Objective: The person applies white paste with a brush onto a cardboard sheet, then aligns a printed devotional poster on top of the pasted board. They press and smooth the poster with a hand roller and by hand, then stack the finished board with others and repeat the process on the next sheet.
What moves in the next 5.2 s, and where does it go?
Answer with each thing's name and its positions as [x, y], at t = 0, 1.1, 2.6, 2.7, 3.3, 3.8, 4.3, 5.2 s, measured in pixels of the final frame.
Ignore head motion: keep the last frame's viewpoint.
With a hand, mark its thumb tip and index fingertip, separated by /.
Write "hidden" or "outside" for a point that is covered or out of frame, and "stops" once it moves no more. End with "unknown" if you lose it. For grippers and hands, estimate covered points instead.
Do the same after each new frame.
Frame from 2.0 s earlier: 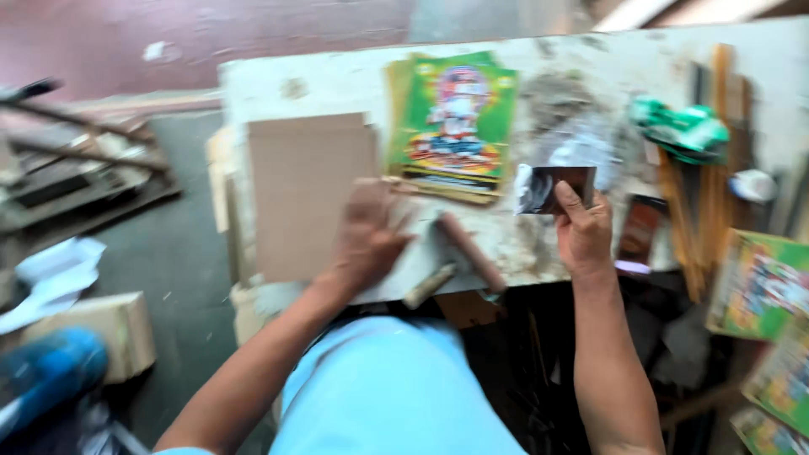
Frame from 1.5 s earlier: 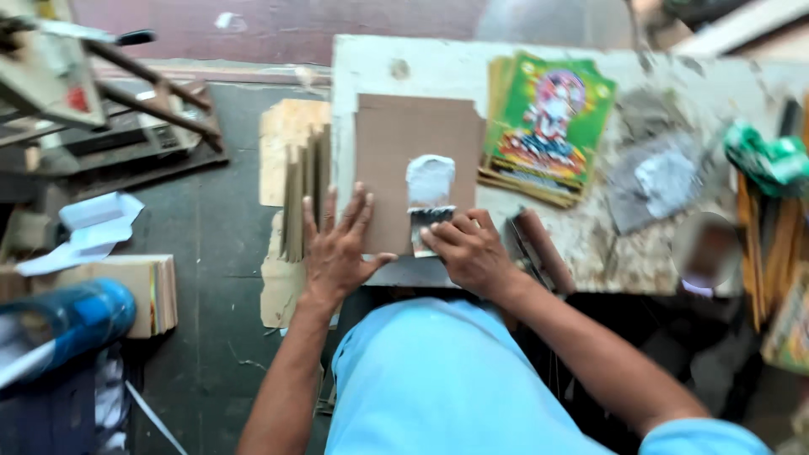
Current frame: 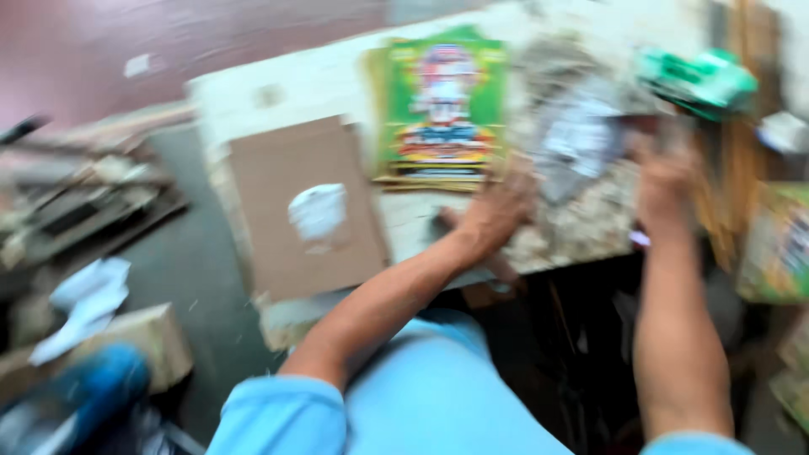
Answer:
flat metal paste scraper: [638, 134] [313, 306] [163, 347] [170, 340] [206, 303] [213, 180] [236, 223] [226, 292]
brown cardboard sheet: [307, 212] [283, 231] [293, 203] [285, 208] [291, 206] [297, 212] [298, 211] [299, 193]
left hand: [530, 223]/[533, 176] [166, 328]/[212, 283] [210, 285]/[255, 258] [200, 290]/[251, 261] [204, 293]/[258, 259] [203, 290]/[259, 250] [198, 288]/[251, 251] [223, 282]/[270, 257]
right hand: [628, 144]/[628, 127] [316, 305]/[315, 272] [170, 329]/[137, 322] [175, 310]/[144, 301] [224, 289]/[194, 275] [231, 192]/[222, 189] [252, 222]/[235, 213] [251, 284]/[225, 278]

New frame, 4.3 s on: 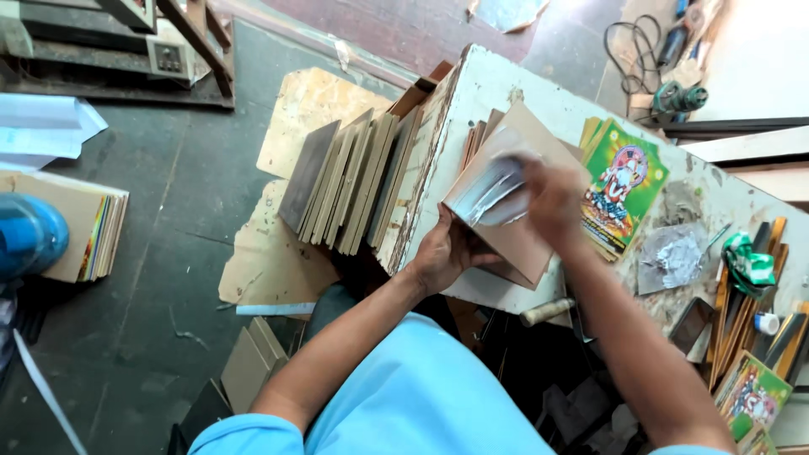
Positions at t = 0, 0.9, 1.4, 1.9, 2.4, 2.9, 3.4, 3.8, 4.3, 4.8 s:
flat metal paste scraper: [508, 173] [486, 219] [484, 249] [493, 261] [509, 270] [533, 199] [506, 260] [595, 137] [585, 247] [536, 257]
brown cardboard sheet: [514, 192] [510, 180] [501, 181] [497, 181] [500, 183] [496, 183] [496, 177] [497, 192] [511, 207] [517, 200]
left hand: [440, 200]/[487, 199] [438, 207]/[479, 212] [446, 202]/[476, 202] [446, 200]/[468, 192] [450, 198]/[470, 190] [448, 198]/[466, 187] [446, 198]/[463, 189] [430, 199]/[451, 197] [468, 190]/[500, 192] [442, 212]/[482, 214]
right hand: [528, 182]/[520, 166] [522, 227]/[506, 209] [511, 251]/[494, 238] [520, 255]/[508, 240] [536, 273]/[522, 249] [542, 216]/[531, 199] [540, 265]/[520, 249] [606, 140]/[603, 131] [601, 251]/[593, 233] [559, 260]/[543, 246]

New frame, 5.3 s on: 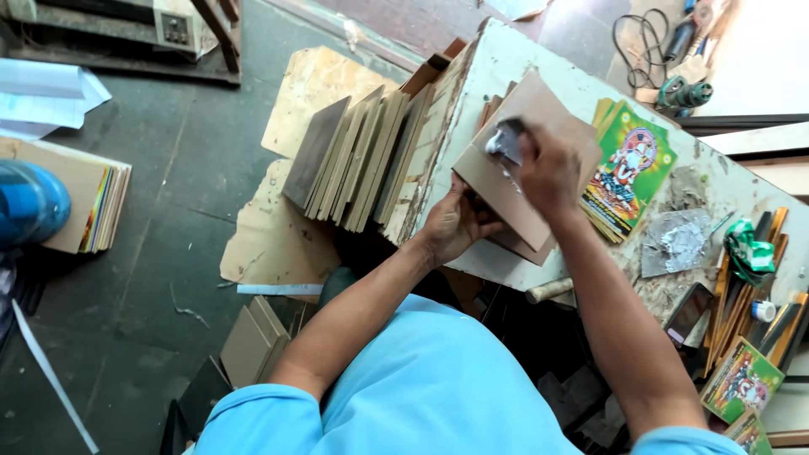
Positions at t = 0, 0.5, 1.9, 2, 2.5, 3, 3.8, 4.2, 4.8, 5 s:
flat metal paste scraper: [507, 142] [466, 186] [538, 144] [510, 172] [497, 229] [535, 217] [538, 212] [560, 234] [537, 77] [492, 120]
brown cardboard sheet: [527, 162] [528, 153] [508, 148] [510, 145] [516, 135] [516, 142] [517, 148] [514, 148] [515, 153] [513, 155]
left hand: [454, 172]/[493, 181] [454, 173]/[496, 180] [438, 168]/[478, 170] [439, 167]/[477, 169] [450, 163]/[485, 165] [459, 166]/[481, 165] [451, 169]/[477, 171] [452, 170]/[477, 171] [434, 169]/[466, 182] [436, 170]/[478, 175]
right hand: [523, 141]/[518, 127] [481, 185]/[471, 160] [534, 158]/[527, 140] [515, 185]/[510, 163] [514, 228]/[512, 210] [545, 210]/[535, 196] [546, 222]/[549, 195] [554, 254]/[553, 235] [540, 83]/[537, 69] [506, 129]/[499, 124]

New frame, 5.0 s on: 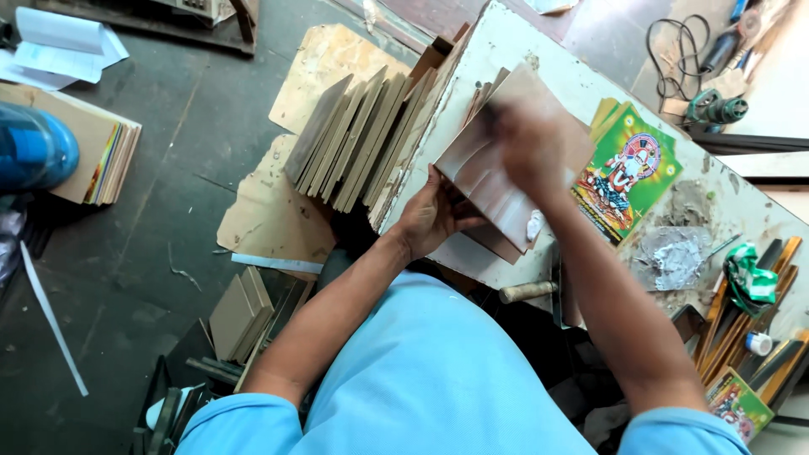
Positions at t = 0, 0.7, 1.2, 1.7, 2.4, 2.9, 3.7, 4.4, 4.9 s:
flat metal paste scraper: [493, 119] [466, 209] [465, 216] [472, 223] [549, 214] [547, 200] [543, 179] [572, 155] [572, 269]
left hand: [429, 164]/[474, 174] [427, 168]/[473, 187] [426, 162]/[469, 174] [436, 161]/[475, 171] [448, 168]/[474, 167] [446, 166]/[469, 168] [444, 166]/[469, 167] [451, 166]/[474, 165] [456, 173]/[473, 171]
right hand: [507, 130]/[500, 124] [489, 210]/[486, 185] [486, 222]/[484, 198] [507, 211]/[499, 198] [545, 228]/[536, 204] [596, 218]/[596, 197] [558, 198]/[557, 171] [587, 169]/[581, 151] [597, 272]/[591, 256]

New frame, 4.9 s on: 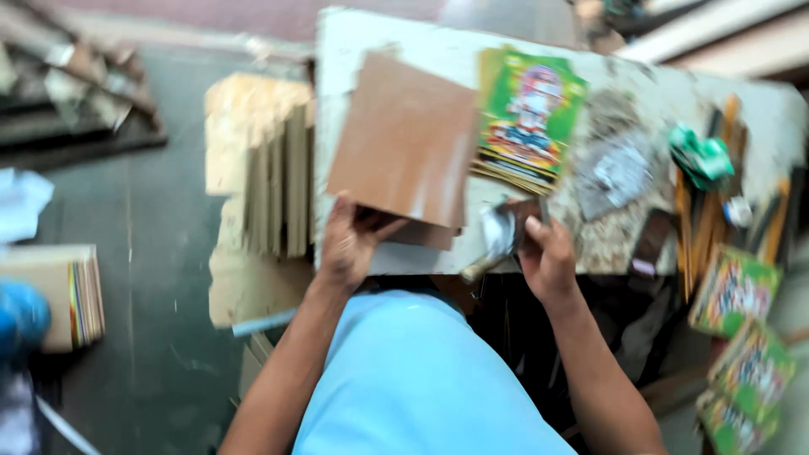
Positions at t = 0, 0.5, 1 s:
flat metal paste scraper: [514, 225] [627, 195] [624, 195]
brown cardboard sheet: [404, 140] [425, 136] [431, 143]
left hand: [343, 192]/[367, 179] [366, 203]/[385, 205] [333, 216]/[353, 227]
right hand: [527, 224]/[516, 210] [625, 203]/[643, 193] [559, 176]/[578, 185]

